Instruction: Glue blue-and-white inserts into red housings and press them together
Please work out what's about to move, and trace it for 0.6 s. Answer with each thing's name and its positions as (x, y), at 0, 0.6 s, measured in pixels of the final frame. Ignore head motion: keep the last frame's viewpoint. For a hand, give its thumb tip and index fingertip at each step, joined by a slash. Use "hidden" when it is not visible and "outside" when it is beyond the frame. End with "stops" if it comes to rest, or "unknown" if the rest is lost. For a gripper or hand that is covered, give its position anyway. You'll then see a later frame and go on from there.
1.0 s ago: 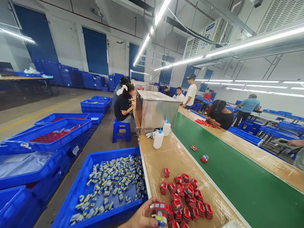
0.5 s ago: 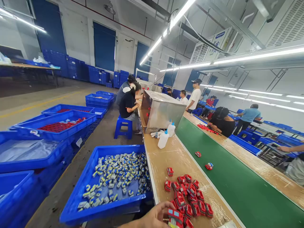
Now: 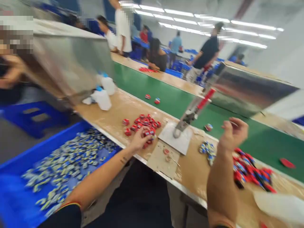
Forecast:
red housing with insert fitted: (149, 133) (180, 131)
left hand: (155, 138)/(150, 132) (179, 135)/(182, 129)
right hand: (228, 116)/(229, 116) (199, 102)/(208, 92)

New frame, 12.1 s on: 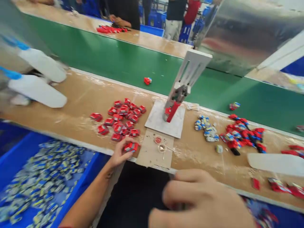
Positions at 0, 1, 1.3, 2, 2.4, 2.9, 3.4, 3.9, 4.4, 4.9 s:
red housing with grey stripe: (131, 147) (147, 147) (148, 150) (149, 157) (149, 157) (147, 156) stops
wooden glue swab: (164, 154) (160, 149) (166, 145) (153, 153) (153, 152) (155, 152) (162, 148) (155, 150) stops
left hand: (132, 152)/(134, 142) (149, 154)/(148, 143) (150, 158)/(149, 147) (151, 165)/(150, 152) (152, 166)/(151, 151) (151, 163)/(149, 151) (149, 161)/(147, 149) (151, 160)/(150, 149) stops
right hand: outside (160, 147)/(158, 148) (170, 147)/(169, 148) (160, 153)/(161, 155) (159, 154)/(160, 154) (163, 155)/(159, 155) (165, 145)/(162, 146) (161, 153)/(158, 153) stops

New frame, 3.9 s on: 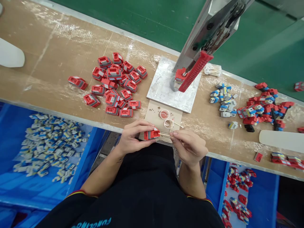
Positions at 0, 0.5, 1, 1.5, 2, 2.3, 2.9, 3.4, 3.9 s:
red housing with grey stripe: (152, 134) (152, 135) (152, 135) (153, 136) (152, 135) (152, 135) (145, 128) (135, 125) (150, 128)
blue-and-white insert: hidden hidden hidden hidden hidden hidden hidden (226, 115) (211, 135)
wooden glue swab: (165, 134) (164, 133) (164, 133) (161, 137) (163, 137) (163, 138) (169, 127) (171, 130) (171, 130)
left hand: (157, 140)/(156, 129) (157, 141)/(156, 130) (156, 140)/(157, 132) (157, 141)/(157, 132) (156, 141)/(155, 132) (156, 140)/(155, 131) (148, 134)/(145, 126) (137, 129)/(131, 122) (150, 131)/(151, 116)
right hand: (171, 135)/(169, 136) (169, 133)/(167, 136) (170, 134)/(167, 135) (169, 138)/(166, 137) (168, 137)/(166, 140) (167, 137)/(164, 140) (171, 130)/(169, 125) (222, 114)/(223, 113) (203, 139)/(213, 128)

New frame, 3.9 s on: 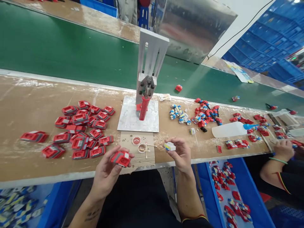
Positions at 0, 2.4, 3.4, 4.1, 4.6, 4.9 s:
red housing with insert fitted: (139, 108) (139, 108) (139, 108) (176, 93) (184, 94) (190, 94)
red housing with grey stripe: (122, 158) (129, 160) (103, 129) (115, 116) (136, 104) (142, 106)
blue-and-white insert: (170, 146) (130, 169) hidden hidden hidden hidden
red press lever handle: (144, 108) (144, 108) (144, 108) (144, 108) (163, 31) (167, 68)
left hand: (122, 161)/(121, 146) (129, 171)/(128, 155) (110, 134)/(101, 127) (117, 119)/(114, 114) (140, 109)/(138, 102) (145, 112)/(143, 105)
right hand: (166, 152)/(169, 141) (122, 174)/(122, 158) (152, 94)/(154, 96) (173, 84)/(176, 83) (163, 23)/outside (186, 53)/(144, 52)

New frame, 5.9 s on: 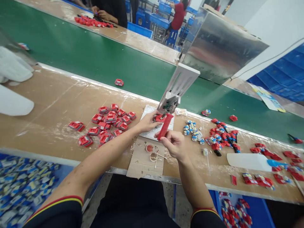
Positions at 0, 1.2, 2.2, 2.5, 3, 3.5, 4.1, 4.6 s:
red housing with grey stripe: (119, 82) (134, 83) (133, 161) (136, 164) (136, 167) (134, 165) (132, 165) (130, 167)
wooden glue swab: hidden (199, 134) (152, 156) (152, 169) (145, 173) (159, 157) (154, 164) (141, 167)
left hand: (161, 123)/(161, 118) (139, 82)/(136, 78) (139, 170)/(138, 160) (143, 172)/(143, 164) (144, 174)/(144, 167) (140, 172)/(142, 163) (129, 164)/(138, 162) (132, 160)/(139, 166)
right hand: (159, 137)/(169, 146) (197, 141)/(194, 141) (153, 158)/(150, 159) (160, 167)/(161, 168) (150, 171)/(149, 174) (162, 157)/(162, 159) (160, 163)/(162, 166) (146, 167)/(146, 169)

